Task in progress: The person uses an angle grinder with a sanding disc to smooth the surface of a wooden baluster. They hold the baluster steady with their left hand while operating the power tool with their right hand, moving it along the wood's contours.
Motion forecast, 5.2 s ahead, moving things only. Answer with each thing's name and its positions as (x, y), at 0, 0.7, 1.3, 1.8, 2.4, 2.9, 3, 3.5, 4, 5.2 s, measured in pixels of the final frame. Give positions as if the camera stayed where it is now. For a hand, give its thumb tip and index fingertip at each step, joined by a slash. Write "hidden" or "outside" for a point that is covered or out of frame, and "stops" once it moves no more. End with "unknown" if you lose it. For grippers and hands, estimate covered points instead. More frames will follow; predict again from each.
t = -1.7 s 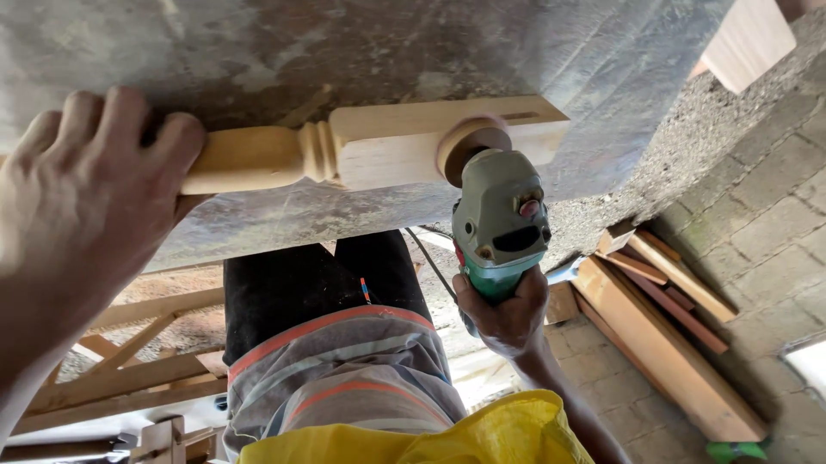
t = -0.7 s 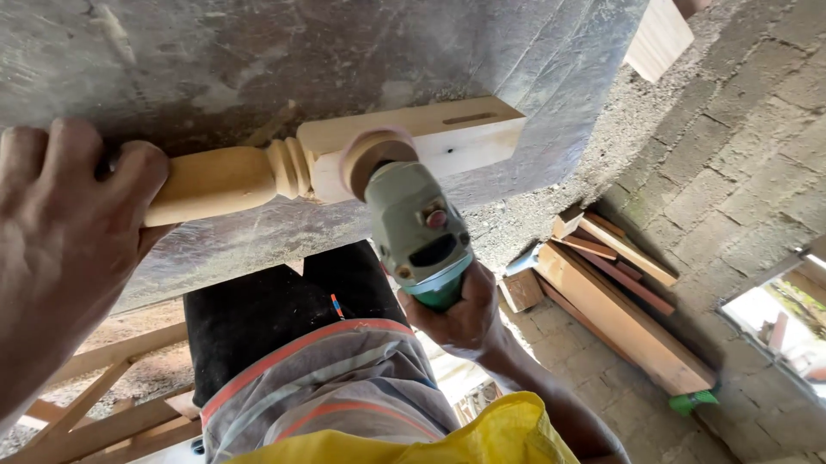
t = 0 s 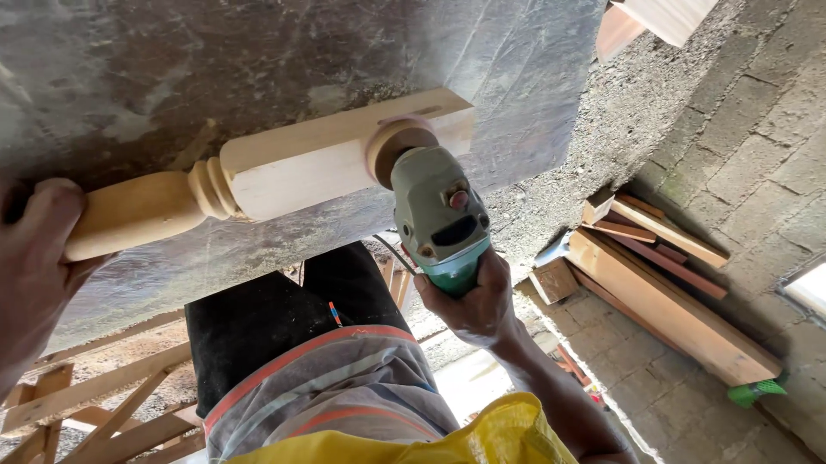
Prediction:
green and grey angle grinder: (439, 219) (529, 191) (450, 226) (392, 245) (349, 254) (373, 241) (383, 240) (424, 217) (477, 205) (546, 198)
turned wooden baluster: (187, 197) (163, 204) (200, 203) (179, 204) (195, 199) (211, 197) (208, 200) (176, 198) (150, 208) (31, 302)
left hand: (102, 237)/(70, 222) (98, 250)/(67, 205) (115, 239)/(67, 214) (44, 206)/(52, 215) (76, 221)/(64, 223) (117, 252)/(77, 224) (123, 253)/(76, 211) (95, 236)/(89, 237) (78, 256)/(65, 217) outside
right hand: (421, 277)/(455, 272) (491, 245)/(514, 237) (418, 285)/(440, 251) (365, 308)/(394, 252) (332, 323)/(357, 295) (363, 309)/(403, 280) (371, 304)/(405, 286) (409, 280)/(440, 263) (456, 262)/(476, 246) (493, 253)/(509, 228)

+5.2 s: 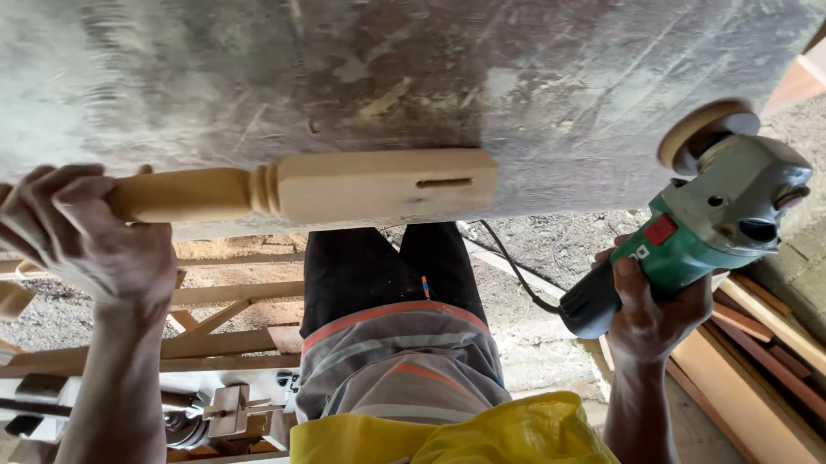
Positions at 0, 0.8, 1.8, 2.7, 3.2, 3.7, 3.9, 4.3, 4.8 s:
green and grey angle grinder: (697, 219) (574, 175) (636, 198) (610, 120) (591, 108) (490, 143) (450, 153) (471, 151) (553, 134)
turned wooden baluster: (239, 192) (65, 289) outside hidden hidden hidden hidden hidden hidden
turned wooden baluster: hidden hidden outside (316, 88) (311, 84) (307, 88) (303, 89) (309, 89) (311, 93)
left hand: (110, 166)/(103, 178) (142, 302)/(134, 325) outside (309, 121)/(247, 75) (282, 116)/(245, 65) (270, 101)/(246, 70) (270, 102)/(246, 76) (272, 111)/(250, 77) (301, 108)/(245, 95)
right hand: (620, 260)/(642, 242) (521, 230)/(563, 172) (571, 244)/(598, 221) (558, 194)/(593, 166) (536, 189)/(577, 141) (460, 217)/(492, 192) (429, 228)/(453, 196) (444, 226)/(474, 188) (516, 207)/(552, 194)

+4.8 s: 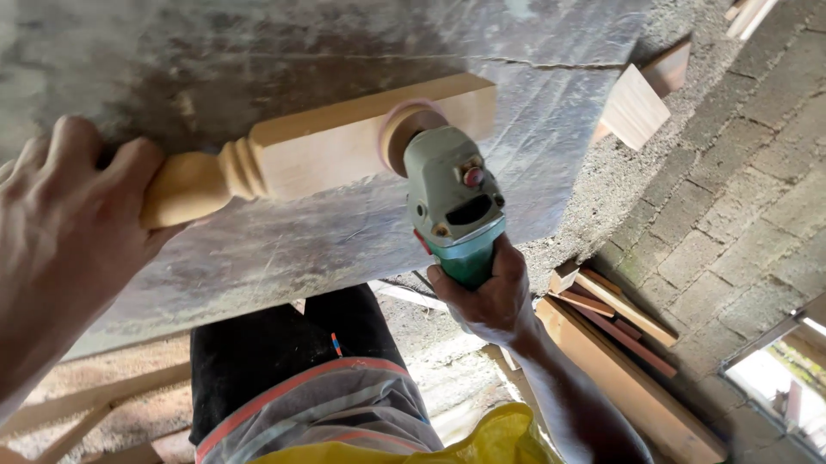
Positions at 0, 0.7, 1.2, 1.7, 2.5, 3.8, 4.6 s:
green and grey angle grinder: (454, 204) (524, 176) (471, 181) (402, 204) (392, 218) (569, 176) (425, 216)
left hand: (201, 194)/(131, 188) (203, 200)/(136, 174) (172, 204)/(135, 177) (142, 192)/(124, 174) (187, 210)/(133, 180) (197, 213)/(136, 187) (173, 196)/(151, 158)
right hand: (434, 269)/(461, 253) (487, 239)/(507, 216) (434, 251)/(458, 222) (374, 279)/(398, 237) (378, 291)/(402, 239) (518, 227)/(532, 216) (394, 287)/(410, 255)

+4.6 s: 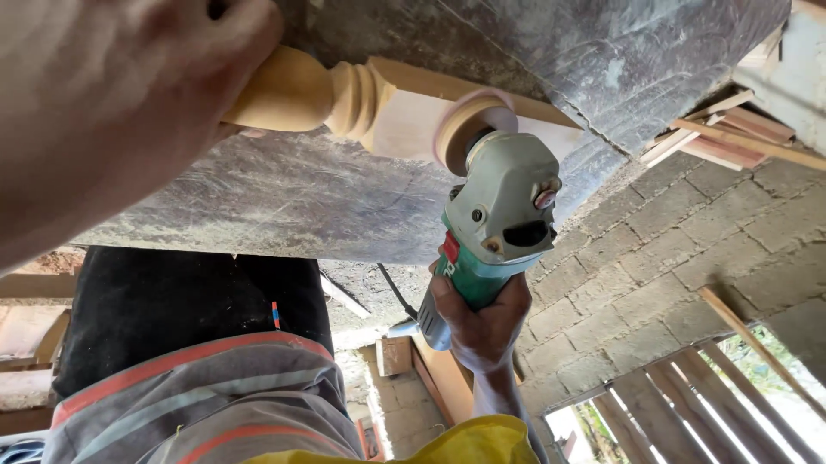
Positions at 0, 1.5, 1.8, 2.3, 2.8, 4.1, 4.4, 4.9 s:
green and grey angle grinder: (497, 219) (507, 223) (524, 223) (544, 228) (610, 228) (435, 220) (495, 220) (550, 223)
turned wooden baluster: (310, 93) (293, 92) (270, 93) (220, 83) (182, 75) (279, 97) (269, 94) (238, 90)
left hand: (237, 73)/(245, 12) (262, 119)/(204, 47) (223, 118)/(207, 46) unknown
right hand: (437, 279)/(460, 251) (463, 283)/(489, 250) (478, 280)/(504, 250) (495, 280)/(523, 260) (549, 261)/(566, 249) (407, 294)/(443, 252) (458, 284)/(485, 244) (509, 275)/(534, 243)

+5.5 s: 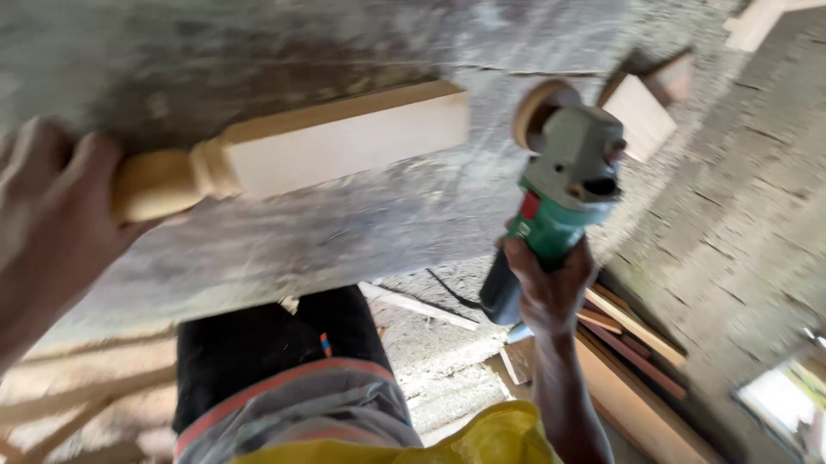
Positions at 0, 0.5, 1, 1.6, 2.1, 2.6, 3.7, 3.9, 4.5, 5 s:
green and grey angle grinder: (561, 187) (425, 220) (382, 222) (340, 221) (374, 211) (482, 231) (395, 248) (377, 250) (326, 260) (367, 254)
turned wooden baluster: (187, 175) (192, 171) (191, 179) (250, 151) (240, 156) (216, 181) (213, 195) (213, 193) (214, 194) (200, 198)
left hand: (191, 201)/(106, 175) (87, 243)/(16, 189) (66, 243)/outside (67, 244)/(44, 200) (70, 240)/(42, 197) (54, 230)/(16, 188) (104, 213)/(44, 195) (99, 211)/(36, 199) (105, 219)/(35, 199) (91, 227)/(33, 214)
right hand: (511, 238)/(524, 225) (400, 284)/(424, 248) (362, 291)/(384, 249) (320, 296)/(346, 242) (353, 286)/(378, 245) (438, 294)/(463, 269) (374, 303)/(399, 280) (358, 309)/(383, 281) (322, 324)/(348, 281) (356, 311)/(383, 278)

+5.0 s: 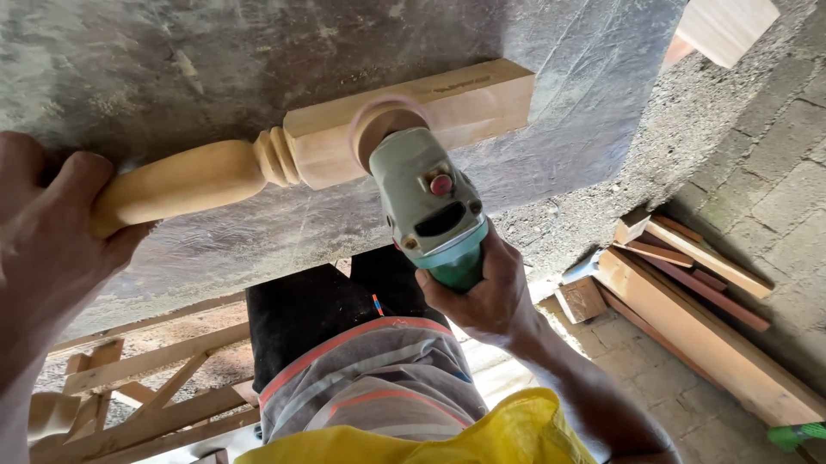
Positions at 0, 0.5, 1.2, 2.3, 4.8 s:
green and grey angle grinder: (429, 209) (485, 191) (518, 190) (403, 220) (616, 160)
turned wooden baluster: (248, 165) (226, 168) (230, 167) (260, 162) (245, 163)
left hand: (153, 206)/(98, 198) (147, 201)/(94, 192) (153, 205)/(101, 191) (156, 209)/(110, 187) (159, 212)/(131, 194)
right hand: (423, 271)/(449, 234) (473, 251)/(499, 218) (490, 253)/(504, 223) (394, 286)/(421, 256) (559, 222)/(594, 201)

